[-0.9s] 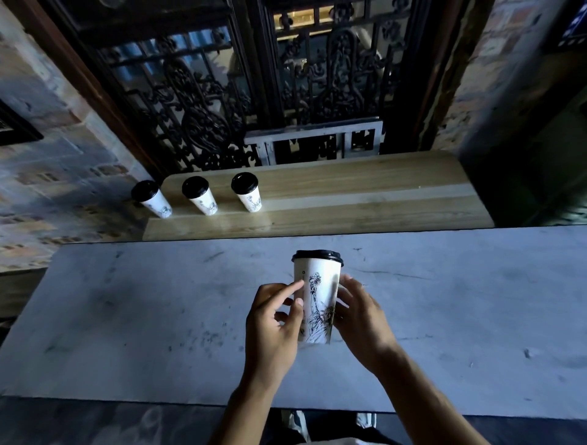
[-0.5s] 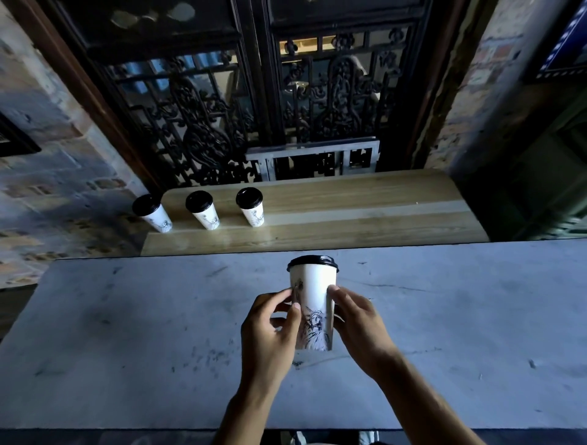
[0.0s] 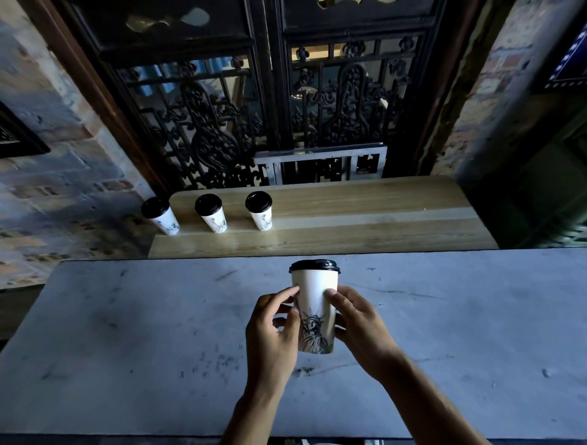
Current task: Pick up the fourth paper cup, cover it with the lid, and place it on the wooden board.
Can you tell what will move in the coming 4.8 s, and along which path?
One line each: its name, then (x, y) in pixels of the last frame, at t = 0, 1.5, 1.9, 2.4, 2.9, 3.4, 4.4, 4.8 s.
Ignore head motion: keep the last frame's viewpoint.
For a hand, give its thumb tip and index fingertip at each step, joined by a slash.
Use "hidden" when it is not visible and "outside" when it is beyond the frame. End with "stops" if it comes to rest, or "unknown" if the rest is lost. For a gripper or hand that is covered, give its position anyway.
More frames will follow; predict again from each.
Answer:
white printed paper cup with black lid: (316, 305) (328, 297) (327, 293) (328, 293) (327, 289) (334, 284) stops
left hand: (290, 309)/(296, 288) (310, 299)/(306, 279) (300, 296)/(306, 280) (314, 298)/(306, 278) (302, 297)/(305, 284) (330, 299)/(312, 275) (327, 302)/(314, 286) (328, 302)/(315, 280)
right hand: (329, 293)/(321, 291) (348, 303)/(342, 282) (343, 298)/(333, 280) (351, 293)/(338, 282) (347, 293)/(339, 277) (349, 291)/(344, 276) (347, 296)/(344, 278) (349, 300)/(342, 277)

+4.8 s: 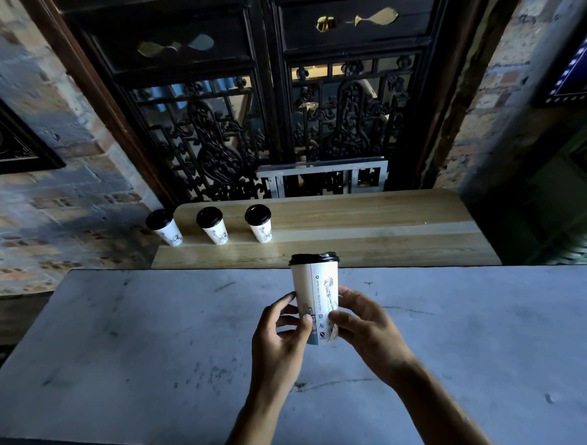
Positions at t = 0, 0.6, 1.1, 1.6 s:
white printed paper cup with black lid: (316, 296) (323, 269) (314, 233) (310, 222)
left hand: (309, 318)/(298, 295) (326, 296)/(308, 270) (300, 250)/(301, 234) (302, 241)/(304, 226)
right hand: (332, 316)/(328, 292) (330, 295)/(332, 269) (317, 244)/(320, 231) (308, 235)/(315, 222)

